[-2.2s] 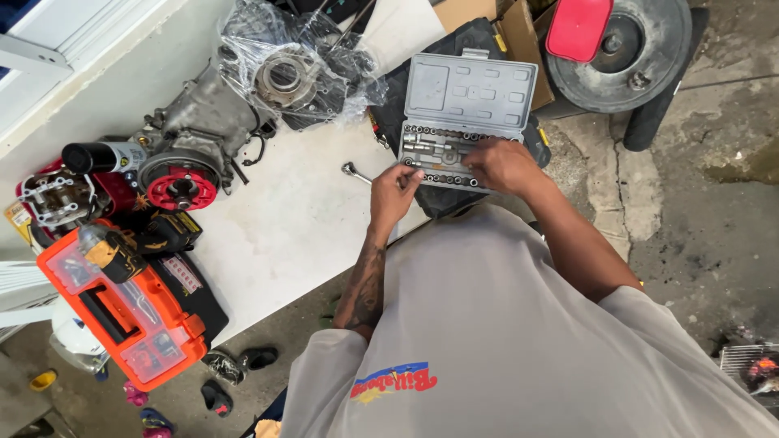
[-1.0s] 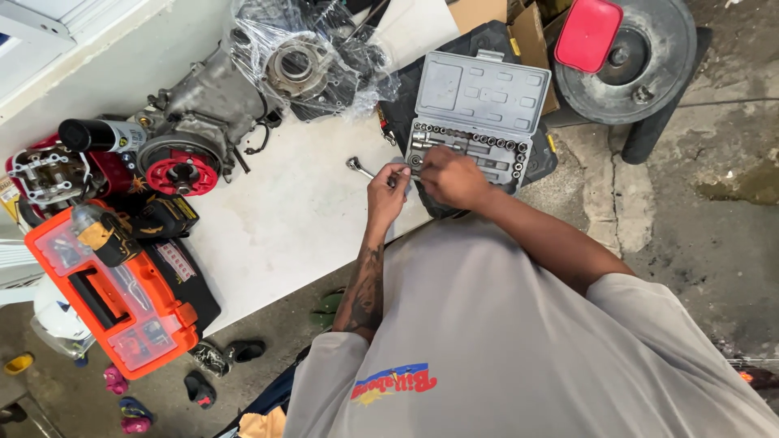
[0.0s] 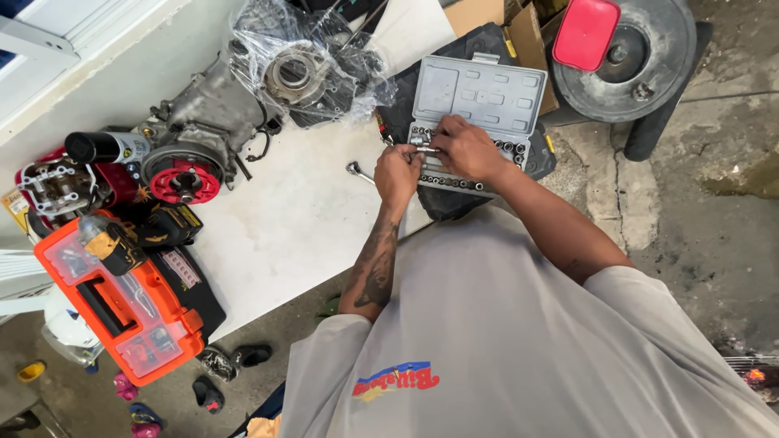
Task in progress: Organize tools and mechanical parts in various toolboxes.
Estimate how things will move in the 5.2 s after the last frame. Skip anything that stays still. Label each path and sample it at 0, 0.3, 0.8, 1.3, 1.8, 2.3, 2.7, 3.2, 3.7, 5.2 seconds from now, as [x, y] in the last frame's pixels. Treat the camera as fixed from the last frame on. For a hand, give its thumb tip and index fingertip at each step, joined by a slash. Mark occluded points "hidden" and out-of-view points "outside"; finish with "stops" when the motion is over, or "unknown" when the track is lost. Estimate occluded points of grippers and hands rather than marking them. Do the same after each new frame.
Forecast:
left hand: [422, 155]/[414, 151] [421, 153]/[413, 155] [433, 173]/[429, 167] [433, 179]/[429, 172] [421, 165]/[417, 157] [432, 152]/[427, 152] [441, 154]/[434, 152] [431, 188]/[428, 177] [429, 185]/[426, 175] [417, 161]/[416, 152]
right hand: [440, 156]/[435, 147] [439, 159]/[434, 145] [463, 179]/[462, 165] [473, 194]/[472, 186] [462, 166]/[455, 156] [446, 157]/[444, 151] [443, 156]/[439, 147] [455, 197]/[453, 183] [444, 190]/[451, 186] [509, 164]/[510, 159]

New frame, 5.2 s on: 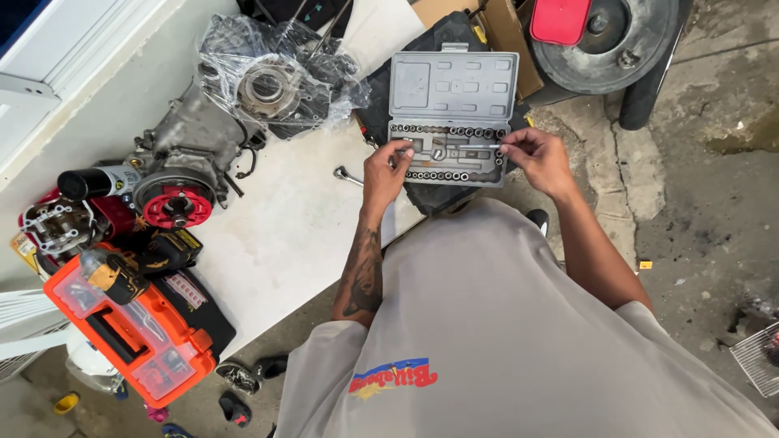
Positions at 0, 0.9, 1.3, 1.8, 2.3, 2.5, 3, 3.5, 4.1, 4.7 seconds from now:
chrome socket: hidden [382, 173] [376, 172] [374, 174] [401, 184] [416, 183] [419, 184] [433, 189] stops
small chrome socket: hidden hidden [381, 163] [381, 159] [416, 167] [422, 164] [435, 165] [448, 166] stops
left hand: [411, 151]/[409, 143] [380, 145]/[387, 142] [369, 145]/[377, 142] [365, 148]/[379, 141] [406, 168]/[418, 147] [424, 165]/[434, 143] [420, 150]/[437, 156] [438, 166]/[457, 156] [443, 171]/[455, 157] [440, 167]/[448, 161]
right hand: [504, 149]/[505, 144] [488, 176]/[484, 171] [491, 175]/[486, 168] [492, 178]/[485, 172] [446, 179]/[442, 158] [441, 176]/[433, 159] [499, 190]/[498, 174] [506, 186]/[507, 168] [493, 190]/[495, 176] [481, 188]/[485, 182]

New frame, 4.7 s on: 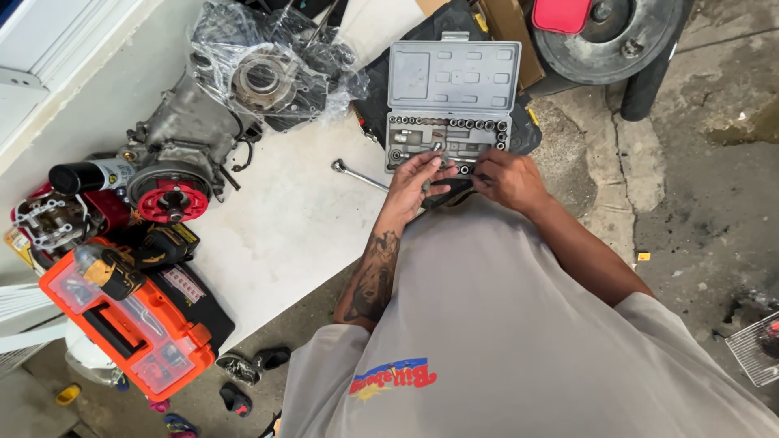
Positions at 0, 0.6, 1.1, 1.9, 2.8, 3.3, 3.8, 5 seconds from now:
chrome socket: [426, 186] [442, 175] [456, 165] hidden [414, 158] [430, 149] [409, 136] hidden
small chrome socket: [444, 161] [476, 161] [502, 171] hidden hidden hidden hidden [493, 180]
left hand: [435, 160]/[443, 154] [461, 162]/[465, 159] [448, 169]/[464, 154] [444, 159]/[446, 156] [421, 163]/[414, 151] [434, 154]/[429, 139] [408, 148]/[401, 130] [447, 171]/[446, 161]
right hand: [477, 180]/[480, 174] [477, 173]/[475, 154] [495, 185]/[497, 163] [486, 186]/[487, 172] [481, 190]/[484, 176] [454, 172]/[455, 143] [415, 145]/[417, 134] [510, 171]/[511, 158]

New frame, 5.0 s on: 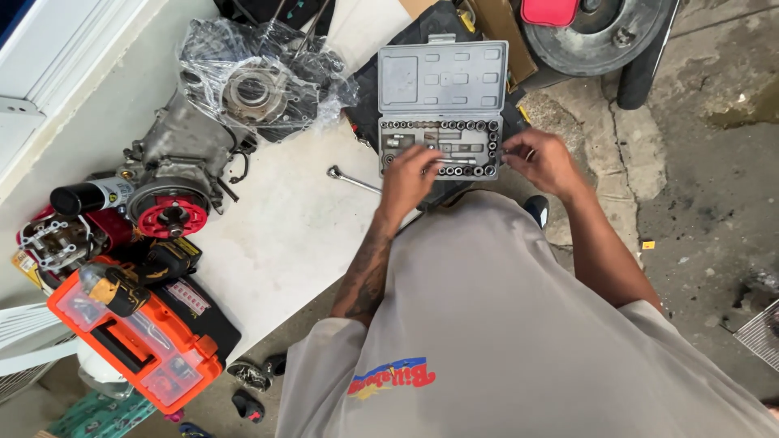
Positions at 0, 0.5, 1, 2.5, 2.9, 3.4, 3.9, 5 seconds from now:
left hand: [441, 164]/[440, 154] [472, 149]/[475, 140] [469, 136]/[483, 124] [428, 140]/[423, 117] [431, 146]/[427, 123] [438, 145]/[436, 127] [451, 152]/[451, 139] [462, 154]/[459, 150]
right hand: [506, 162]/[507, 148] [499, 171]/[501, 162] [498, 164]/[502, 158] [471, 146]/[470, 142] [476, 146]/[473, 141] [489, 145]/[488, 135] [470, 158]/[483, 153] [491, 163]/[497, 160]

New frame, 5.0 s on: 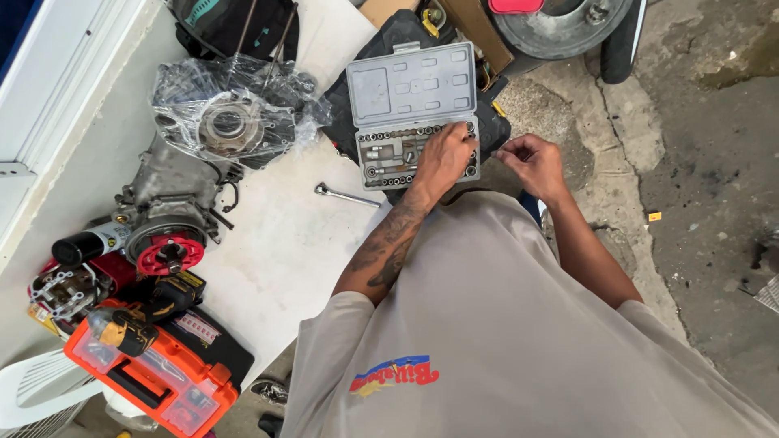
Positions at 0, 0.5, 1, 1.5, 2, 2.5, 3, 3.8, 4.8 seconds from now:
left hand: [471, 145]/[467, 141] [458, 151]/[482, 138] [398, 150]/[402, 136] [379, 155]/[381, 143] [383, 156]/[382, 143] [377, 156]/[377, 143] [377, 156]/[375, 142] [403, 147]/[394, 144] [374, 148]/[367, 141]
right hand: [501, 153]/[507, 149] [490, 163]/[493, 153] [484, 161]/[490, 157] [488, 157]/[493, 159] [481, 165]/[501, 152] [446, 155]/[445, 144] [425, 150]/[416, 143] [429, 126]/[426, 118] [389, 156]/[381, 141]

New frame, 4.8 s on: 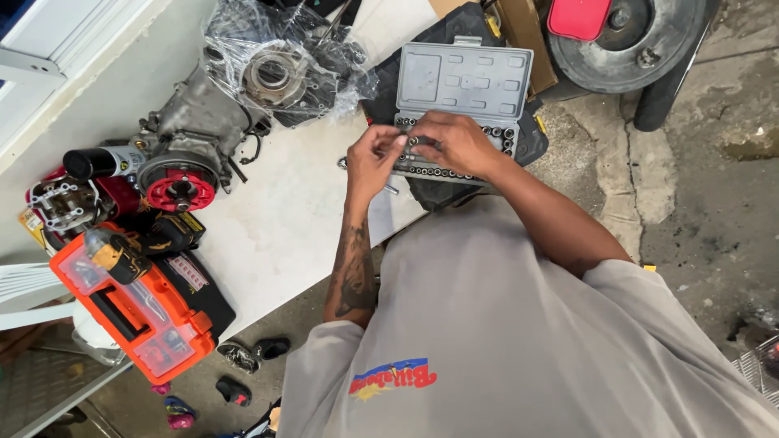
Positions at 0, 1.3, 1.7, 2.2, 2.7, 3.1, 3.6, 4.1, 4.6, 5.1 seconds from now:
left hand: [404, 141]/[397, 134] [457, 154]/[456, 145] [504, 165]/[506, 163] [504, 167]/[499, 162] [506, 171]/[510, 165] [513, 171]/[514, 166] [526, 171]/[524, 164] [458, 150]/[457, 136] [421, 144]/[419, 138] [440, 161]/[440, 153]
right hand: [420, 149]/[414, 133] [529, 130]/[535, 116] [529, 168]/[535, 158] [526, 175]/[530, 165] [532, 178]/[536, 168] [532, 184]/[536, 173] [538, 188]/[542, 178] [500, 179]/[506, 169] [480, 171]/[492, 167] [482, 169]/[485, 156]

